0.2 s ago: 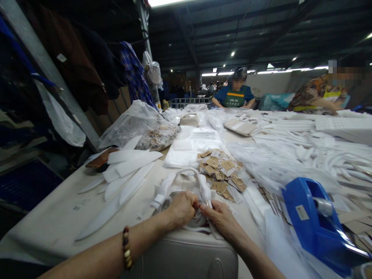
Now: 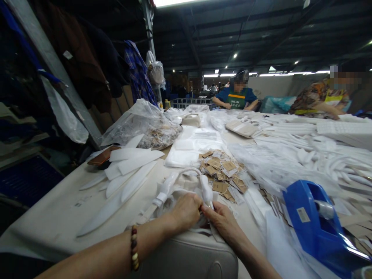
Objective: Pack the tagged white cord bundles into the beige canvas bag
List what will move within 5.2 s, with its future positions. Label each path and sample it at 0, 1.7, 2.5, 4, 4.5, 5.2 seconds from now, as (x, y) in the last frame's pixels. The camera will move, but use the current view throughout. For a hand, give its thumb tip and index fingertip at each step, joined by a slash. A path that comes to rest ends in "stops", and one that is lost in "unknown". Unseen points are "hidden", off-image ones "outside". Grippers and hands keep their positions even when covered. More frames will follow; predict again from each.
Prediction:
beige bag with wrapped straps: (189, 246) (179, 229) (178, 231) hidden (204, 178) (182, 224)
left hand: (194, 210)/(200, 214) (156, 221)/(152, 218) (166, 193)/(165, 208) unknown
right hand: (201, 206)/(200, 211) (204, 225)/(207, 226) (203, 232)/(204, 230) unknown

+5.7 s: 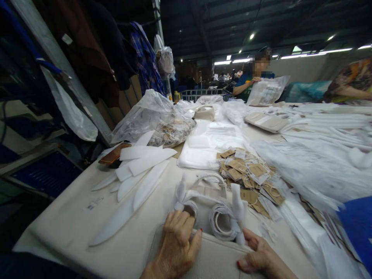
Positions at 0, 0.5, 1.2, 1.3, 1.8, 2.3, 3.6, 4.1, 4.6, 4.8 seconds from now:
beige bag with wrapped straps: (208, 250) (204, 251) (204, 251) (206, 251) (205, 256) (204, 252) (208, 229) (207, 215) (206, 203) (206, 200)
left hand: (197, 227)/(197, 232) (180, 211)/(178, 212) (180, 204)/(175, 205) (180, 205)/(173, 205) (200, 222)/(204, 204) (211, 198)/(209, 193) (215, 187)/(214, 193) unknown
right hand: (247, 269)/(222, 231) (246, 264)/(222, 224) (241, 259)/(225, 229) (240, 257)/(228, 229) (231, 268)/(219, 249) (210, 272)/(205, 247) unknown

